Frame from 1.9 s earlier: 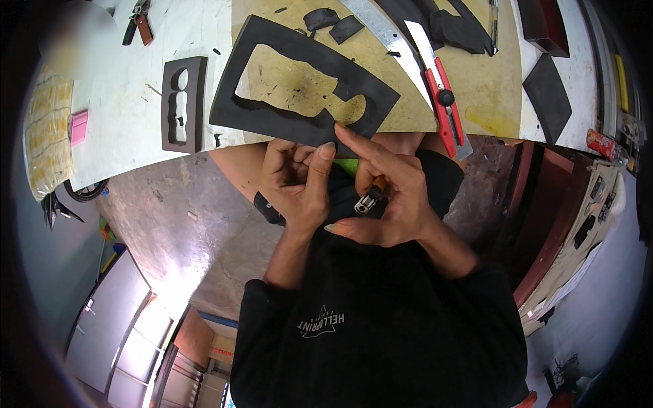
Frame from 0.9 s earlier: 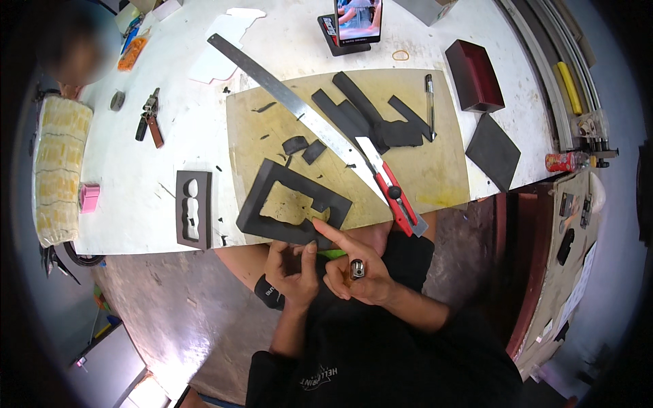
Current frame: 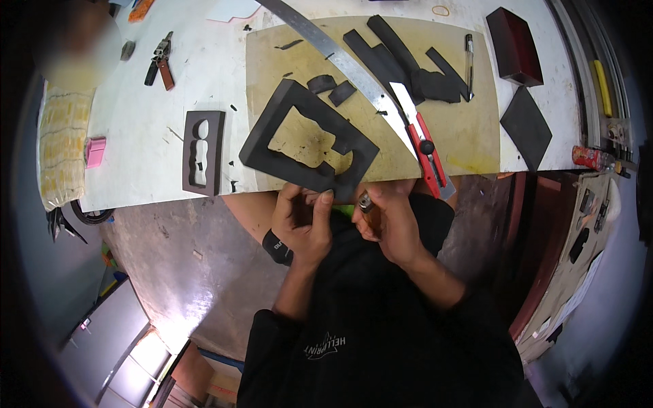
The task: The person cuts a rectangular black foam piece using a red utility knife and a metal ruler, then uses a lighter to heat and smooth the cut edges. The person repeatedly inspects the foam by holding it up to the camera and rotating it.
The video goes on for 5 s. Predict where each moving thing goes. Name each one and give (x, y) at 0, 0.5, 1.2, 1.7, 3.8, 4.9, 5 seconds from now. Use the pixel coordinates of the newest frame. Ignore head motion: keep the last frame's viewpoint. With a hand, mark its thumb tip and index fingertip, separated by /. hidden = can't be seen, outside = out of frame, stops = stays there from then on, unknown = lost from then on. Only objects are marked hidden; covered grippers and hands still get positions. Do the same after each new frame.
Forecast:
black foam block with bottle-shaped cutout: (308, 141) (320, 160) (330, 174) (306, 142) (321, 147) (341, 153) (342, 153)
orange lighter: (369, 210) (363, 204) (361, 202) (359, 230) (371, 232) (416, 207) (416, 206)
left hand: (327, 194)/(307, 176) (333, 194)/(324, 186) (338, 194)/(332, 187) (324, 193)/(306, 179) (319, 194)/(308, 174) (315, 193)/(321, 172) (316, 192)/(323, 170)
right hand: (373, 186)/(360, 215) (369, 177)/(352, 210) (371, 173)/(349, 206) (337, 249)/(348, 168) (350, 254)/(362, 192) (381, 206)/(384, 185) (382, 205)/(383, 187)

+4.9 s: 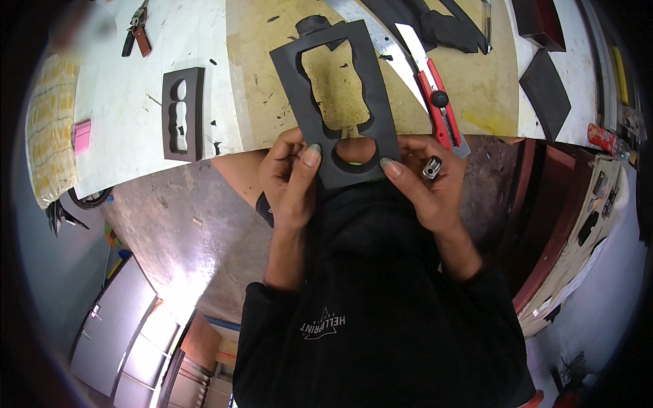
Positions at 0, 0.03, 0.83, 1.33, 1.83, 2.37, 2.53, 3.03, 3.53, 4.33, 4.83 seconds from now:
black foam block with bottle-shaped cutout: (339, 102) (339, 102) (323, 112) (319, 115) (316, 144) (306, 142) (301, 140) (290, 141) (281, 145) (291, 137) (290, 142)
orange lighter: (428, 169) (428, 167) (424, 166) (424, 162) (412, 169) (407, 174) (403, 183) (393, 197) (390, 213) (396, 207) (393, 196)
left hand: (307, 150)/(315, 126) (308, 150)/(317, 123) (297, 181)/(324, 135) (315, 202)/(334, 153) (360, 170)/(346, 150) (349, 170)/(337, 155) (349, 174)/(338, 159) (325, 175)/(321, 161) (298, 199)/(298, 157) (313, 195)/(299, 144) (300, 217)/(294, 176)
right hand: (386, 166)/(390, 141) (388, 165)/(389, 143) (386, 165)/(379, 151) (390, 161)/(376, 150) (381, 179)/(369, 173) (372, 183)/(360, 176) (363, 190)/(356, 179) (349, 199)/(347, 183) (341, 214)/(348, 194) (346, 208)/(348, 189) (348, 201)/(343, 189)

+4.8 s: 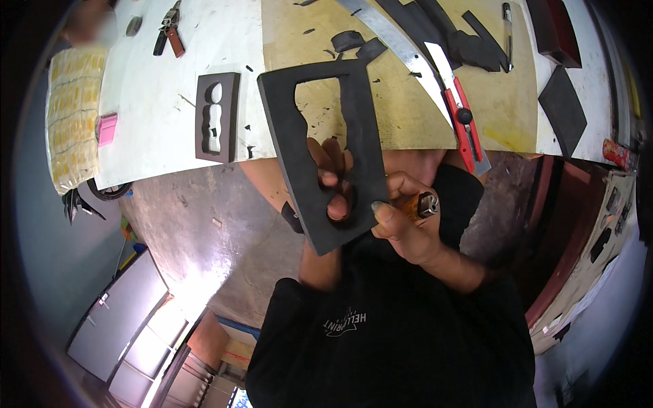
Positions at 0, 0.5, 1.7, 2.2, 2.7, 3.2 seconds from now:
black foam block with bottle-shaped cutout: (325, 151) (321, 157) (307, 99) (314, 101) (284, 94) (219, 46)
orange lighter: (417, 207) (417, 216) (449, 172) (448, 168) (484, 148) (508, 116)
left hand: (333, 222)/(329, 184) (342, 236)/(332, 195) (310, 169)/(303, 135) (306, 160)/(306, 133) (275, 149)/(280, 125) (220, 98)/(224, 86)
right hand: (377, 209)/(372, 198) (378, 220)/(374, 201) (478, 159)/(442, 174) (485, 148)/(447, 156) (486, 145)/(486, 136) (563, 132)/(583, 142)

